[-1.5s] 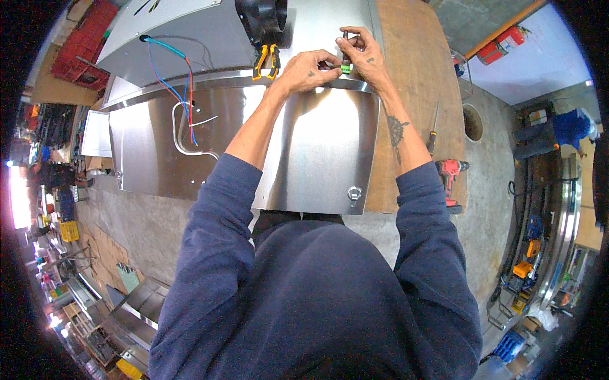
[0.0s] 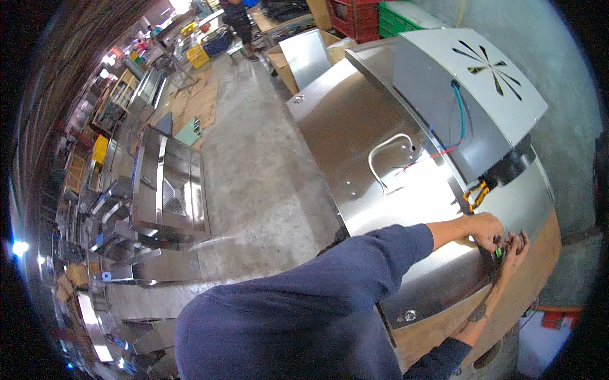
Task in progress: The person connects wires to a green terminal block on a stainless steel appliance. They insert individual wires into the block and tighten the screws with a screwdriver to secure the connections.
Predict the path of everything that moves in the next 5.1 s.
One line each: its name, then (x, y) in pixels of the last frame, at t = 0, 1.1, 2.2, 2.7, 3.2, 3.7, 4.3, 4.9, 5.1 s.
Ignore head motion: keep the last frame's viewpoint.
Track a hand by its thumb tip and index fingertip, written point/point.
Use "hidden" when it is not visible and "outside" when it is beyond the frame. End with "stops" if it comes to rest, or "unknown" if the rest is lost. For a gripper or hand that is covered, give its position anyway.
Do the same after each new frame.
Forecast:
green terminal block: (499, 253) (500, 254) (494, 247) (497, 252) (499, 222) (492, 218) (414, 254) (398, 235) (404, 228)
small black and red screwdriver: (512, 241) (514, 245) (510, 237) (513, 242) (497, 227) stops
left hand: (491, 249)/(495, 245) (491, 252)/(495, 247) (489, 245)/(493, 238) (494, 252)/(495, 242) (496, 214)/(500, 216) (497, 210)/(494, 216) (410, 241)/(413, 241) (374, 187)/(381, 183) (390, 184)/(395, 180)
right hand: (519, 234)/(523, 228) (518, 239)/(523, 230) (513, 230)/(520, 224) (517, 235)/(521, 234) (520, 238)/(520, 234) (520, 239)/(521, 234) (411, 253)/(419, 246) (404, 233)/(402, 230) (402, 215)/(403, 213)

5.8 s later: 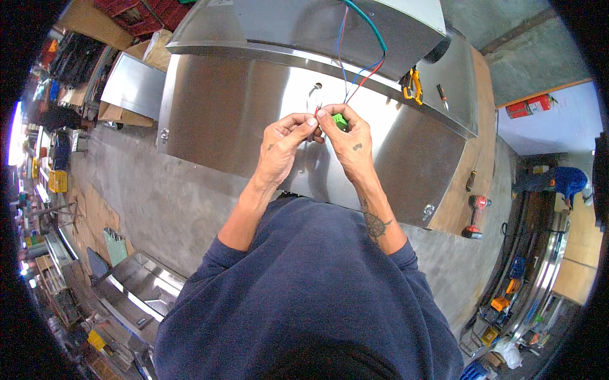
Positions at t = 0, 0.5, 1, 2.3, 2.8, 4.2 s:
green terminal block: (340, 122) (335, 121) (335, 120) (355, 117) (349, 128) (352, 128)
grey-white cable with thin wire ends: (308, 106) (309, 101) (304, 99) (312, 103) (309, 131) (311, 129)
left hand: (310, 122)/(318, 120) (310, 118)/(313, 111) (307, 114)/(307, 109) (328, 117)/(326, 111) (328, 131)/(326, 124) (335, 133)/(330, 127)
right hand: (319, 112)/(318, 114) (318, 115)/(320, 109) (315, 112)/(315, 110) (340, 109)/(336, 109) (348, 134)/(355, 112) (348, 136)/(363, 104)

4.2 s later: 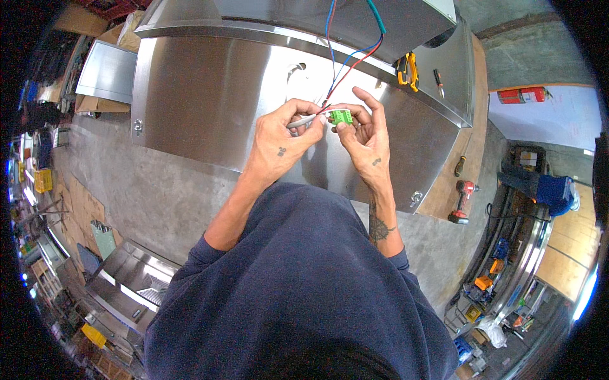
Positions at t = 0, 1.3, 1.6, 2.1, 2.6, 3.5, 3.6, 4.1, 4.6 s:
green terminal block: (341, 117) (336, 114) (337, 111) (325, 104) (320, 102) (323, 107) (326, 109) (329, 114) (332, 118)
small black and red screwdriver: (439, 82) (439, 82) (439, 82) (439, 82) (404, 77) (349, 95) (353, 98) (355, 110) (360, 120)
left hand: (322, 122)/(316, 114) (327, 123)/(325, 99) (322, 121)/(321, 100) (316, 116)/(313, 94) (314, 114)/(312, 94) (318, 119)/(319, 98) (321, 120)/(321, 99) (322, 124)/(323, 100) (325, 129)/(327, 103)
right hand: (337, 125)/(354, 89) (333, 124)/(353, 91) (332, 123)/(352, 86) (442, 74)/(454, 69) (398, 79)/(415, 61) (339, 104)/(354, 73) (341, 103)/(358, 74) (357, 111)/(362, 97) (355, 127)/(362, 114)

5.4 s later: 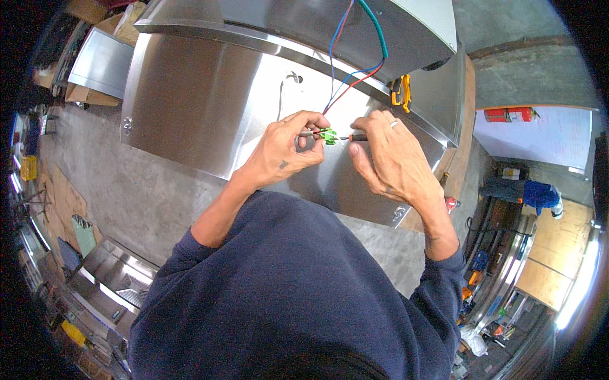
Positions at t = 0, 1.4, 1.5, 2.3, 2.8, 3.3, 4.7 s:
green terminal block: (329, 137) (324, 179) (324, 179) (314, 194) (330, 123) (327, 118) (314, 120)
small black and red screwdriver: (355, 138) (371, 126) (374, 132) (322, 197) (335, 126) (336, 125) (346, 121)
grey-white cable with thin wire ends: (301, 136) (282, 122) (281, 122) (274, 114) (287, 120) (286, 122) (281, 122)
left hand: (319, 147)/(325, 122) (300, 122)/(298, 112) (298, 121)/(295, 111) (289, 112)/(285, 100) (305, 121)/(303, 109) (310, 124)/(307, 115) (303, 127)/(306, 108)
right hand: (353, 144)/(364, 139) (374, 141)/(375, 118) (374, 146)/(376, 123) (319, 197)/(318, 190) (328, 130)/(331, 116) (320, 127)/(325, 107) (337, 133)/(343, 113)

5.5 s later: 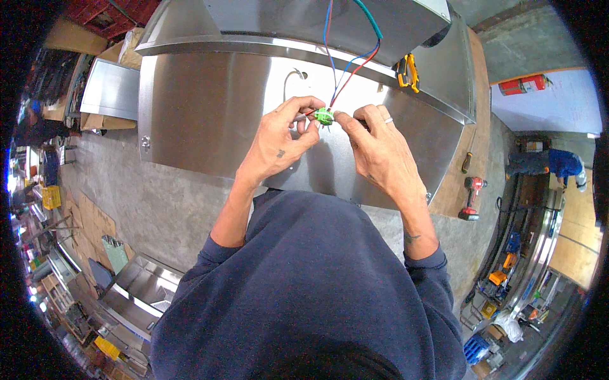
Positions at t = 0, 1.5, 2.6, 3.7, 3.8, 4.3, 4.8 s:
green terminal block: (324, 116) (325, 120) (327, 123) (330, 121) (331, 122) (336, 137) (327, 137)
small black and red screwdriver: (350, 119) (352, 125) (347, 128) (349, 129) (346, 131) (368, 136) (360, 131)
grey-white cable with thin wire ends: (295, 122) (300, 128) (286, 102) (283, 104) (283, 103) (295, 119) (280, 119)
left hand: (316, 126)/(318, 105) (321, 134)/(324, 109) (321, 136)/(327, 113) (328, 137)/(333, 116) (329, 137)/(333, 115) (348, 139)/(349, 125) (341, 136)/(343, 123)
right hand: (355, 140)/(341, 115) (348, 131)/(360, 124) (348, 134)/(362, 131) (349, 126)/(360, 142) (350, 127)/(360, 139) (368, 130)/(373, 135) (363, 132)/(366, 129)

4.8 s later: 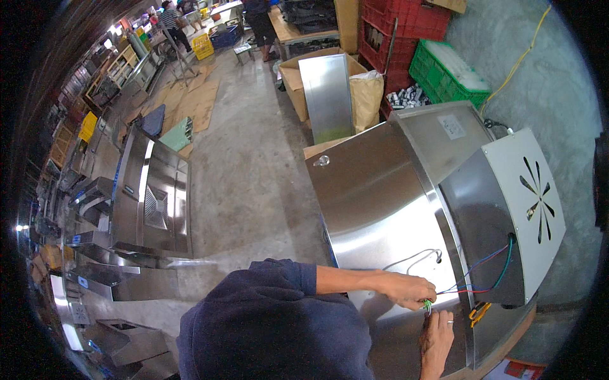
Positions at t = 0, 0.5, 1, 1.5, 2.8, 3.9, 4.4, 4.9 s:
green terminal block: (427, 305) (440, 292) (441, 296) (438, 292) (447, 279) (450, 288) (448, 295) (436, 281)
small black and red screwdriver: (429, 314) hidden hidden hidden (446, 299) hidden hidden (445, 292)
grey-white cable with thin wire ends: (404, 263) (411, 260) (418, 259) hidden (435, 268) (427, 255) (430, 259) (432, 263)
left hand: (418, 307)/(426, 302) (431, 300)/(441, 293) (434, 296)/(435, 288) (433, 289)/(433, 281) (434, 282)/(437, 274) (448, 282)/(449, 279) (446, 289)/(446, 286) (432, 275)/(433, 268)
right hand: (430, 317)/(433, 317) (454, 312)/(449, 307) (452, 292)/(441, 291) (445, 289)/(443, 283) (441, 286)/(447, 280) (456, 291)/(455, 290) (452, 296)/(455, 292) (440, 287)/(435, 280)

